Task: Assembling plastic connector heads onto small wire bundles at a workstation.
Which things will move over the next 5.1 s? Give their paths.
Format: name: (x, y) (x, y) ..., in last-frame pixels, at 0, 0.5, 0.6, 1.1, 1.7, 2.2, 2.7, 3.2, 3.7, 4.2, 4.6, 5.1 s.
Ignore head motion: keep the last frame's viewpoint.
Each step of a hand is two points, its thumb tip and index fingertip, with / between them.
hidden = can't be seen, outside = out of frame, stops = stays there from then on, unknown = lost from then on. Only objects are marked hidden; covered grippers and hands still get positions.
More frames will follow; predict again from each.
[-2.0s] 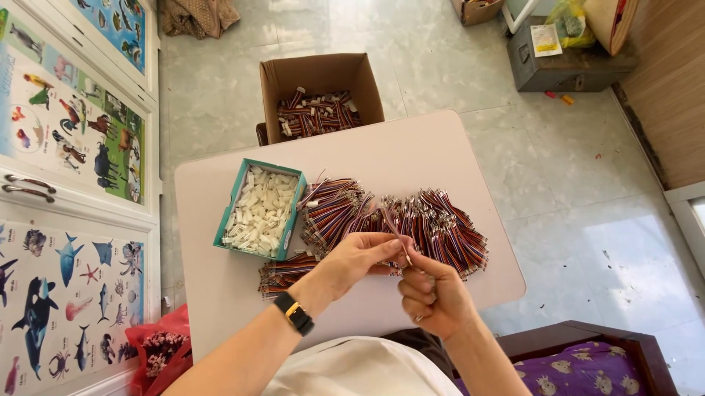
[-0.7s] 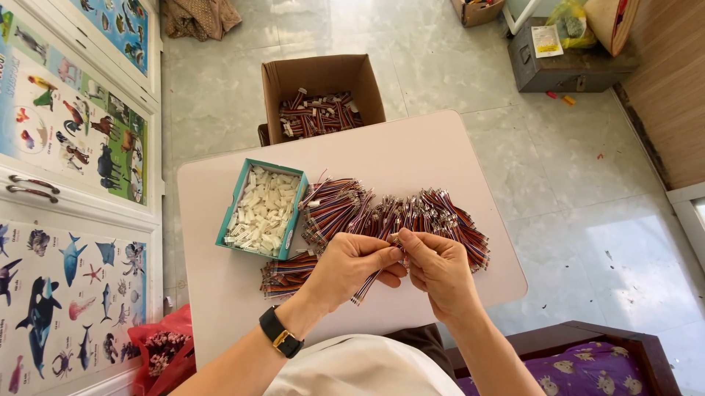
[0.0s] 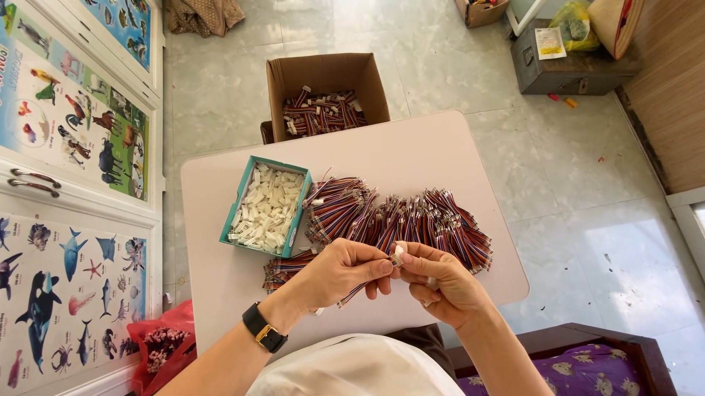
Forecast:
multicolored wire bundle: (363, 285) (354, 282) (355, 281) (355, 278) (353, 276) (354, 277) (356, 270) (357, 266) (356, 266) hidden hidden hidden
multicolored wire bundle: hidden hidden hidden hidden hidden hidden hidden hidden hidden (450, 258) (414, 253) (384, 249)
white plastic connector head: (399, 252) (398, 261) (397, 262) (396, 262) (395, 264) (389, 261) (390, 258) (387, 259) (380, 265) hidden hidden hidden
handful of white connector heads: (432, 283) (436, 283) (438, 281) (437, 281) (438, 283) (423, 264) (421, 262) (419, 262) hidden hidden hidden hidden
left hand: (391, 265)/(393, 279) (387, 272)/(387, 282) (387, 270)/(387, 281) (388, 271)/(388, 279) (387, 273)/(389, 278) (386, 274)/(385, 276) (378, 263)/(375, 279) (372, 269)/(375, 284) (369, 272)/(371, 286) (351, 268)/(353, 249) (412, 261)/(426, 257) (385, 238)/(398, 236)
right hand: (405, 258)/(391, 247) (407, 264)/(396, 255) (408, 263)/(398, 253) (407, 260)/(396, 248) (407, 265)/(398, 253) (392, 266)/(392, 257) (392, 261)/(393, 251) (388, 263)/(390, 253) (386, 267)/(386, 260) (453, 275)/(458, 276) (427, 269)/(418, 280) (390, 283)/(377, 287)

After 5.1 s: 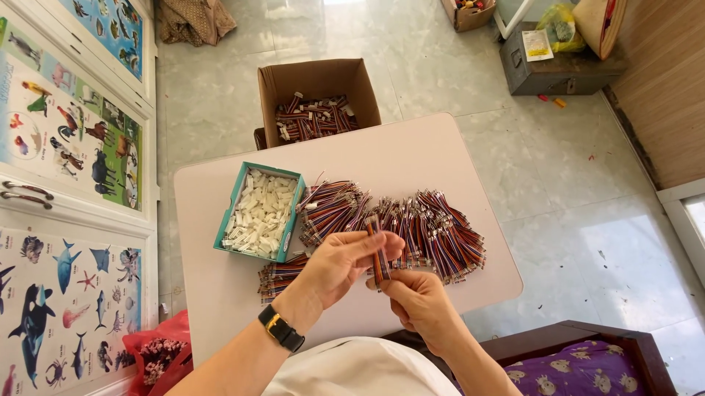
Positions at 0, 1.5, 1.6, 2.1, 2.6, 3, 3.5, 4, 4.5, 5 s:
multicolored wire bundle: (378, 251) (371, 292) (372, 288) (358, 275) (355, 285) (348, 285) stops
white plastic connector head: hidden hidden hidden (392, 245) (391, 266) (392, 269) (389, 268) (388, 266) (386, 268) (386, 271)
handful of white connector heads: hidden (405, 266) (409, 265) (420, 283) (426, 285) (432, 286) (430, 286) (429, 280) (421, 264) (419, 264)
left hand: (379, 239)/(391, 237) (389, 275)/(397, 279) (390, 272)/(397, 278) (380, 257)/(385, 268) (383, 273)/(385, 283) (379, 280)/(379, 288) (375, 278)/(375, 284) (376, 276)/(378, 279) (375, 280)/(373, 285) (373, 282)/(372, 286)
right hand: (385, 284)/(372, 288) (406, 242)/(389, 238) (405, 245)/(389, 234) (393, 251)/(391, 249) (389, 255)/(384, 255) (399, 267)/(390, 257) (398, 264)/(389, 256) (398, 263)/(389, 255) (393, 269)/(390, 259) (389, 273)/(387, 262)

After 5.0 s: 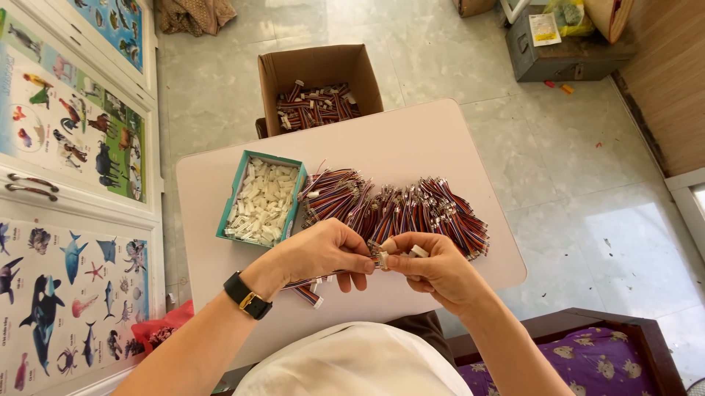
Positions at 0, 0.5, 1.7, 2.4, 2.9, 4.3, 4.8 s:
multicolored wire bundle: (343, 271) (345, 269) (357, 259) (354, 257) (356, 247) (364, 250) (360, 253)
white plastic connector head: (384, 260) (383, 260) (382, 249) (383, 247) (377, 246) (386, 243) (379, 247)
handful of white connector heads: (419, 252) (417, 253) (407, 247) (408, 249) (401, 251) (409, 251) (402, 254)
left hand: (372, 271)/(371, 275) (370, 267)/(374, 273) (374, 242)/(373, 260) (372, 256)/(370, 276) (366, 255)/(365, 269) (371, 252)/(366, 258) (368, 256)/(358, 263)
right hand: (388, 261)/(386, 251) (390, 259)/(386, 252) (386, 249)/(383, 244) (386, 250)/(384, 241) (377, 253)/(377, 246) (388, 242)/(386, 240) (384, 250)/(381, 244)

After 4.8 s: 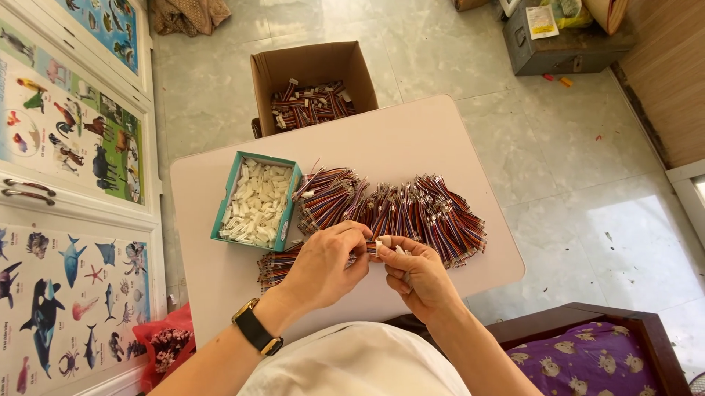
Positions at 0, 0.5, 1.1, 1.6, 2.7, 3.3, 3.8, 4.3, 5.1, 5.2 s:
multicolored wire bundle: (359, 252) (304, 268) hidden hidden hidden hidden hidden hidden hidden hidden
multicolored wire bundle: hidden hidden (464, 230) (389, 218) (368, 249) (368, 279) (357, 269) (364, 279) (352, 275) (344, 283)
white plastic connector head: (378, 245) (323, 264) hidden hidden hidden hidden hidden hidden hidden hidden
handful of white connector heads: (401, 252) hidden hidden hidden hidden hidden (414, 261) (421, 271) (422, 274) (425, 277)
left hand: (367, 254)/(357, 262) (303, 278)/(302, 272) (355, 260)/(356, 258) (385, 239)/(383, 245) (369, 226)/(380, 225) (386, 253)/(393, 266) (378, 245)/(386, 248) (386, 265)/(395, 270) (381, 269)/(388, 275) (379, 273)/(384, 281)
right hand: (383, 248)/(380, 243) (462, 233)/(451, 253) (482, 241)/(478, 255) (411, 246)/(403, 238) (378, 276)/(371, 280) (399, 232)/(383, 231) (407, 226)/(384, 220) (405, 246)/(394, 241) (392, 267)/(383, 256) (397, 265)/(386, 258)

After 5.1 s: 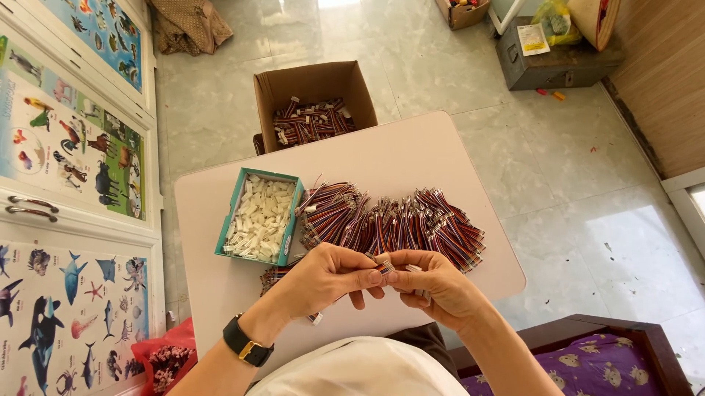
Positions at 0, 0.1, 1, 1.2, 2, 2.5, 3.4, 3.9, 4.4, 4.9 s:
multicolored wire bundle: (350, 284) (343, 292) (337, 290) (336, 286) (349, 273) (346, 275) (310, 276) hidden hidden hidden
multicolored wire bundle: hidden hidden hidden hidden hidden hidden hidden (374, 244) (366, 249) (372, 287)
white plastic connector head: (387, 267) (383, 271) (387, 270) (386, 269) (379, 266) (374, 269) (327, 270) hidden hidden hidden
handful of white connector heads: (420, 282) (423, 284) (424, 287) (425, 288) (413, 267) (406, 270) (422, 266) hidden hidden hidden
left hand: (379, 278)/(386, 283) (377, 281)/(382, 290) (376, 280)/(375, 286) (373, 277)/(375, 282) (373, 275)/(368, 288) (366, 275)/(360, 293) (324, 282)/(316, 275) (368, 253)/(377, 244) (370, 247)/(382, 242) (391, 272)/(400, 278)
right hand: (390, 275)/(381, 265) (395, 274)/(384, 266) (396, 269)/(387, 257) (394, 269)/(388, 258) (383, 270)/(380, 261) (377, 274)/(374, 266) (400, 260)/(399, 267) (387, 252)/(387, 268) (370, 282)/(361, 288) (392, 246)/(382, 255)

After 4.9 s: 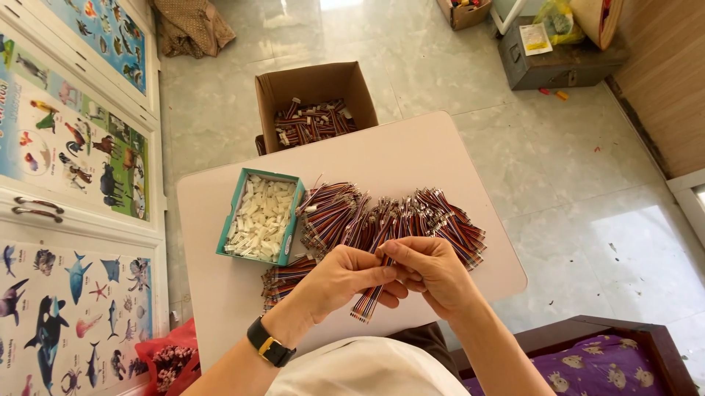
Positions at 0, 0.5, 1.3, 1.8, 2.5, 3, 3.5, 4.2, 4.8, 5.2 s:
multicolored wire bundle: (373, 287) (364, 277) (350, 293) (339, 291) (338, 289) (338, 288) (340, 284) (349, 272) (358, 264) (355, 273)
white plastic connector head: hidden (393, 258) (385, 275) (386, 275) (386, 273) (385, 270) (384, 268) (379, 266) (376, 270) (376, 272)
handful of white connector heads: hidden (415, 280) (412, 295) (420, 290) (419, 289) (424, 289) hidden hidden hidden hidden
left hand: (392, 272)/(401, 278) (385, 272)/(391, 281) (384, 287)/(387, 299) (374, 281)/(373, 297) (375, 277)/(373, 291) (375, 281)/(374, 285) (375, 277)/(373, 282) (367, 273)/(368, 289) (366, 270)/(356, 274) (367, 274)/(365, 288)
right hand: (393, 246)/(383, 255) (395, 260)/(386, 237) (391, 280)/(379, 272) (395, 274)/(385, 264) (394, 272)/(385, 260) (394, 269)/(385, 259) (389, 267)/(384, 259) (379, 272)/(379, 265) stops

